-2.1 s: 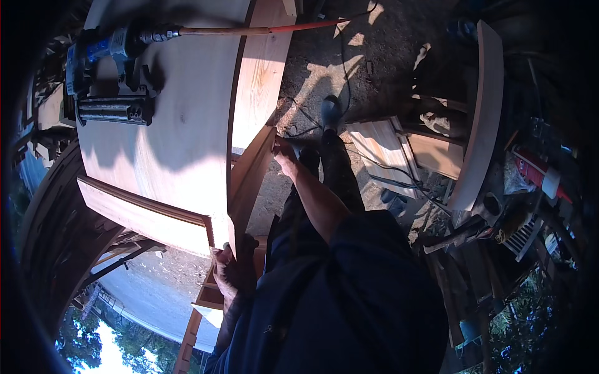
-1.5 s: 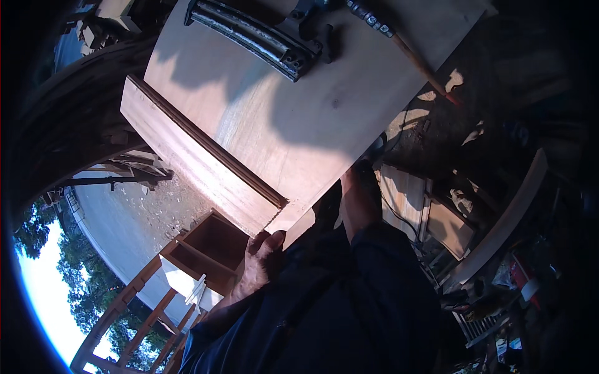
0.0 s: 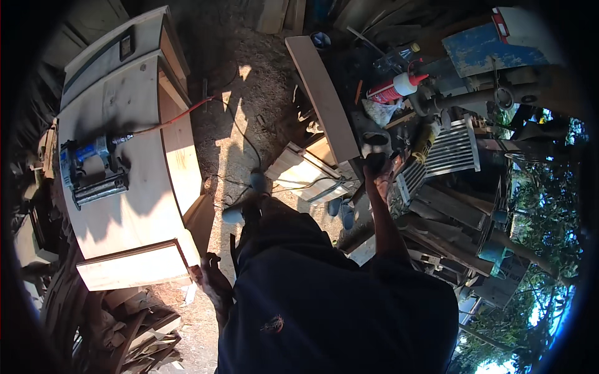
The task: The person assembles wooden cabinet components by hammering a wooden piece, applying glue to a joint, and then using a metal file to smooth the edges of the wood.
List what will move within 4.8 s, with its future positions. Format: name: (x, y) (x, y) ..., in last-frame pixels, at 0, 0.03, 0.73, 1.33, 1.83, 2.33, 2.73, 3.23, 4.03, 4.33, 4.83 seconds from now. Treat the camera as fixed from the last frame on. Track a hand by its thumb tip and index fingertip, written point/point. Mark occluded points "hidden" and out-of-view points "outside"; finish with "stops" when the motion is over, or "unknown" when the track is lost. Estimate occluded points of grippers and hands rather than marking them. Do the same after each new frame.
L-shaped wooden board assembly: (136, 266) (136, 267) (136, 262) (156, 250) (151, 247) (153, 245) (153, 247) (148, 248) (137, 240) (139, 236) (135, 248)
claw hammer: (374, 173) (372, 170) (385, 171) (366, 216) (224, 266) (231, 269) (229, 247) (158, 189) (137, 208) (141, 201) (180, 267)
left hand: (210, 263)/(209, 257) (211, 264)/(207, 255) (141, 275)/(119, 247) (174, 269)/(150, 231) (165, 257)/(148, 230) (159, 249)/(150, 226) (158, 248)/(152, 227) (134, 283)/(129, 273) (103, 252)/(110, 256) (101, 254)/(110, 250) (142, 238)/(113, 229)
right hand: (363, 164)/(380, 156) (361, 164)/(378, 154) (385, 161)/(391, 153) (370, 202)/(379, 187) (262, 256)/(242, 245) (265, 258)/(255, 241) (259, 238)/(250, 223) (181, 188)/(189, 178) (160, 209)/(163, 197) (164, 199)/(163, 189) (206, 246)/(201, 228)

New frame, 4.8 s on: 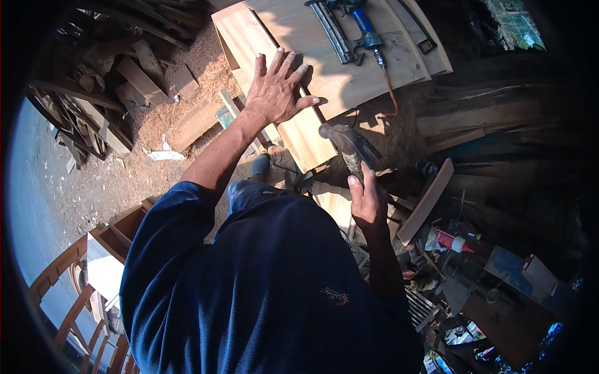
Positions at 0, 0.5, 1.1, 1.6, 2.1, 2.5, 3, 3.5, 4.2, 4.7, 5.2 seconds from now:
L-shaped wooden board assembly: (278, 89) (276, 90) (284, 89) (278, 86) (284, 61) (267, 69) (267, 73) (270, 80) (293, 86) (285, 82) (264, 80)
claw hammer: (354, 161) (385, 172) (343, 165) (371, 140) (356, 95) (331, 99) (365, 112) (383, 238) (380, 279) (381, 275) (377, 280)
left hand: (320, 103)/(304, 63) (318, 103)/(303, 65) (324, 105)/(310, 66) (299, 77)/(286, 49) (260, 108)/(254, 102) (287, 72)/(273, 44) (268, 133)/(305, 85) (260, 131)/(297, 86) (267, 130)/(301, 84) (261, 127)/(296, 82) (245, 67)/(209, 54)
right hand: (353, 174)/(360, 164) (365, 188)/(379, 170) (356, 181)/(371, 161) (349, 148)/(357, 137) (337, 102)/(343, 101) (321, 114)/(329, 112) (345, 119)/(349, 126) (376, 233)/(387, 232) (370, 283)/(375, 287) (377, 276)/(379, 279) (380, 281)/(383, 280)

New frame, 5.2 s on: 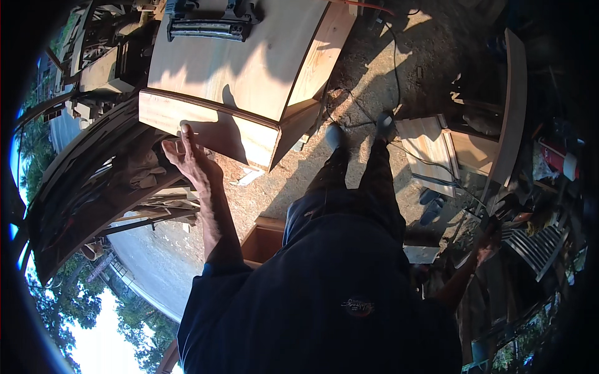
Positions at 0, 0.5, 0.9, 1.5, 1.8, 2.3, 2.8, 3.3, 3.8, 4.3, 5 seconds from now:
L-shaped wooden board assembly: (208, 127) (211, 136) (200, 143) (200, 135) (201, 135) (211, 129) (191, 142) (195, 175) (203, 178) (197, 182) (209, 126)
left hand: (190, 130)/(170, 136) (205, 125)/(191, 125) (190, 135)/(189, 134) (213, 138)/(199, 129) (210, 135)/(195, 129) (214, 131)/(197, 118) (200, 145)/(180, 133) (171, 134)/(172, 135) (170, 126)/(174, 128) (175, 128)/(181, 129) (208, 122)/(198, 124)
right hand: (492, 230)/(497, 227) (344, 164)/(345, 149) (330, 162)/(328, 151) (324, 161)/(322, 148) (318, 162)/(316, 146) (302, 187)/(298, 172) (320, 113)/(319, 108) (312, 110)/(310, 108) (310, 111)/(308, 108) (308, 126)/(303, 120) (335, 127)/(334, 114)

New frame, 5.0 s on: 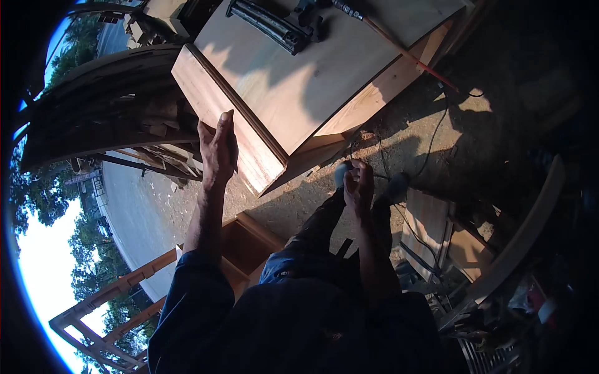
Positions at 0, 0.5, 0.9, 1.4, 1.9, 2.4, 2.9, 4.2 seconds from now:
L-shaped wooden board assembly: (227, 120) (232, 109) (241, 108) (241, 94) (257, 99) (285, 113) (282, 119) (243, 86)
left hand: (228, 116)/(219, 111) (253, 101)/(229, 104) (256, 100)/(228, 102) (284, 166)/(282, 143) (296, 200)/(277, 180) (293, 208)/(283, 191) (295, 210)/(277, 193) (260, 148)/(259, 132)
right hand: (348, 174)/(353, 161) (274, 195)/(268, 150) (288, 188)/(278, 147) (283, 165)/(276, 116) (318, 133)/(304, 108) (317, 185)/(300, 168) (318, 179)/(299, 163) (409, 259)/(420, 248)

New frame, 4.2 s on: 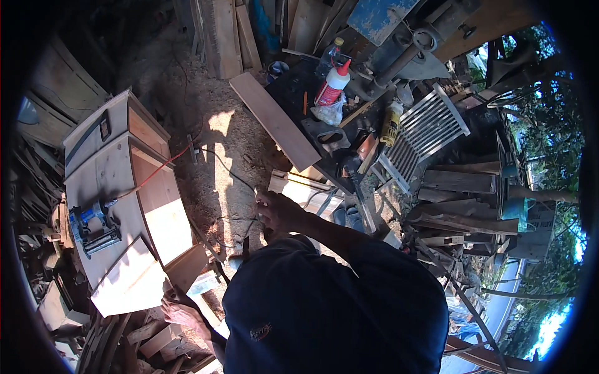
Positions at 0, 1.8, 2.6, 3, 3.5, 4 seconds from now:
L-shaped wooden board assembly: (131, 283) (133, 289) (130, 293) (138, 297) (145, 295) (145, 289)
narrow hand saw with dark handle: hidden (324, 127) (247, 257) (219, 302) (203, 315) (196, 316)
left hand: (171, 296)/(164, 294) (147, 282)/(130, 251) (153, 289)/(154, 266) (161, 300)/(152, 271) stops
right hand: (263, 222)/(256, 213) (336, 140)/(329, 130) (261, 299)/(264, 281) (238, 339)/(237, 320) (221, 352)/(221, 332) (213, 351)/(214, 332)

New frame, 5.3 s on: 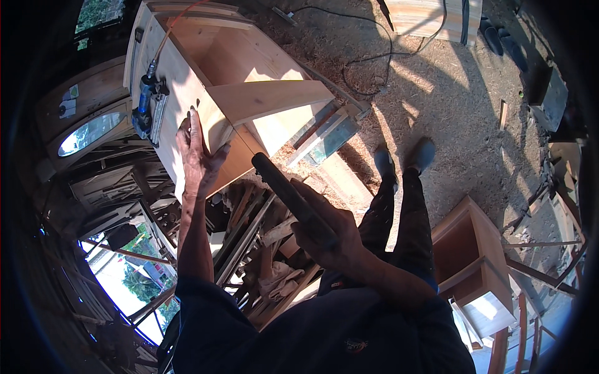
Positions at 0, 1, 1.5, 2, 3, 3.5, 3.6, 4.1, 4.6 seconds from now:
L-shaped wooden board assembly: (198, 138) (200, 133) (204, 130) (224, 105) (202, 153) (209, 133) (211, 126) (207, 127) (206, 126)
narrow hand saw with dark handle: (257, 159) (252, 146) (247, 135) (272, 169) (245, 159) (279, 184) (248, 138) (266, 172) (269, 169)
left hand: (225, 149)/(193, 112) (224, 147)/(196, 105) (231, 134)/(198, 107) (238, 144)/(203, 103) (221, 161)/(196, 123) (228, 150)/(201, 109) (228, 147)/(200, 107) stops
right hand: (297, 234)/(297, 181) (290, 221)/(290, 168) (272, 204)/(280, 149) (283, 211)/(278, 176) (290, 214)/(277, 177) (310, 236)/(309, 182) (287, 216)/(284, 160) (298, 254)/(301, 194) (305, 250)/(307, 183)

